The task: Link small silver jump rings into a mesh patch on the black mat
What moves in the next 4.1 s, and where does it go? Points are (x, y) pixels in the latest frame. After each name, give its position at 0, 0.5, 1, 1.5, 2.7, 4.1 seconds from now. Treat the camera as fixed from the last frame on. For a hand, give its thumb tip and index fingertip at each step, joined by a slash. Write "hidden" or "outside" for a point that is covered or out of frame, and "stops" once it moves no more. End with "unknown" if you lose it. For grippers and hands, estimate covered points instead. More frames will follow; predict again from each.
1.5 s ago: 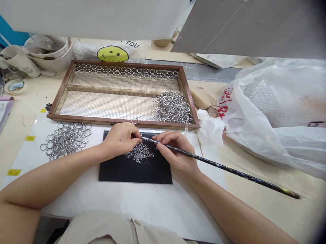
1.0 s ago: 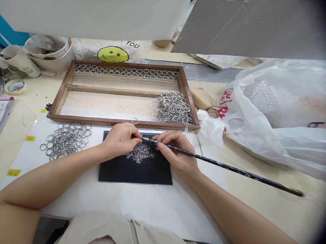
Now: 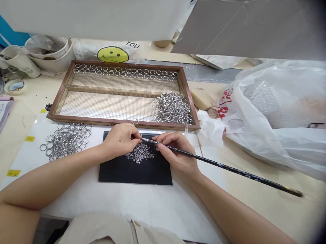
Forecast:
long black patterned picker pencil: (222, 166) (221, 166) (221, 165) (221, 166) hidden (294, 168)
right hand: (159, 144)/(165, 146) (158, 143)/(164, 146) (159, 143)/(164, 145) (159, 143)/(164, 145) (293, 126)/(313, 135) (226, 142)/(221, 143)

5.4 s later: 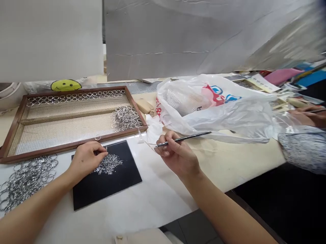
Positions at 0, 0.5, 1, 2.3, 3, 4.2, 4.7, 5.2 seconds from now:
long black patterned picker pencil: (182, 139) (168, 143) (169, 149) (154, 151) (154, 153) (166, 149) stops
right hand: (167, 140)/(170, 144) (127, 151)/(130, 153) (127, 155)/(131, 156) (122, 150)/(125, 152) (120, 151)/(124, 152) (127, 150)/(131, 153) (127, 152)/(131, 155) (127, 151)/(130, 155)

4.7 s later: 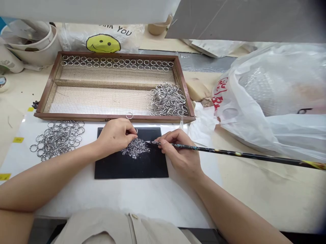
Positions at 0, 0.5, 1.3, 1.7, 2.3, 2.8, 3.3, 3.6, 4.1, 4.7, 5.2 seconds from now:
long black patterned picker pencil: (236, 155) (236, 156) (222, 160) (222, 161) (223, 164) (222, 168) (236, 153) (235, 153) (235, 154) (230, 165) (228, 166)
right hand: (161, 140)/(165, 145) (162, 139)/(166, 145) (157, 138)/(160, 141) (156, 139)/(160, 141) (156, 139)/(160, 141) (155, 141)/(159, 143) (164, 140)/(168, 146) (164, 139)/(168, 146) (164, 140)/(168, 147) (157, 140)/(162, 143) (156, 140)/(161, 142)

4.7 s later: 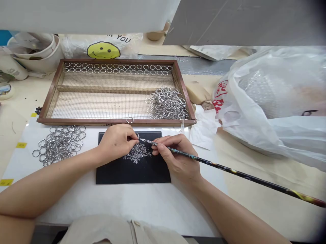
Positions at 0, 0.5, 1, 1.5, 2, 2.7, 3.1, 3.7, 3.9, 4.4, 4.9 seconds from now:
long black patterned picker pencil: (233, 171) (231, 172) (231, 172) (233, 174) (232, 174) (232, 175) (236, 174) (241, 158) (241, 160) (232, 167) (231, 169)
right hand: (158, 145)/(163, 147) (157, 144)/(162, 147) (157, 144)/(163, 147) (157, 144)/(163, 147) (156, 144)/(162, 147) (156, 144)/(162, 147) (159, 145)/(164, 148) (165, 144)/(170, 151) (165, 144)/(170, 151) (160, 143)/(165, 147) (158, 143)/(163, 146)

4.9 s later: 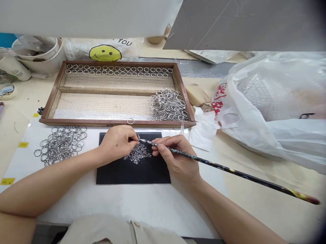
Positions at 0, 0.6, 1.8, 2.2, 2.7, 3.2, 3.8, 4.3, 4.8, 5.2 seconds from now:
long black patterned picker pencil: (230, 170) (230, 171) (228, 171) (237, 165) (237, 161) (228, 167) (226, 169) (229, 171) (236, 159) (237, 160)

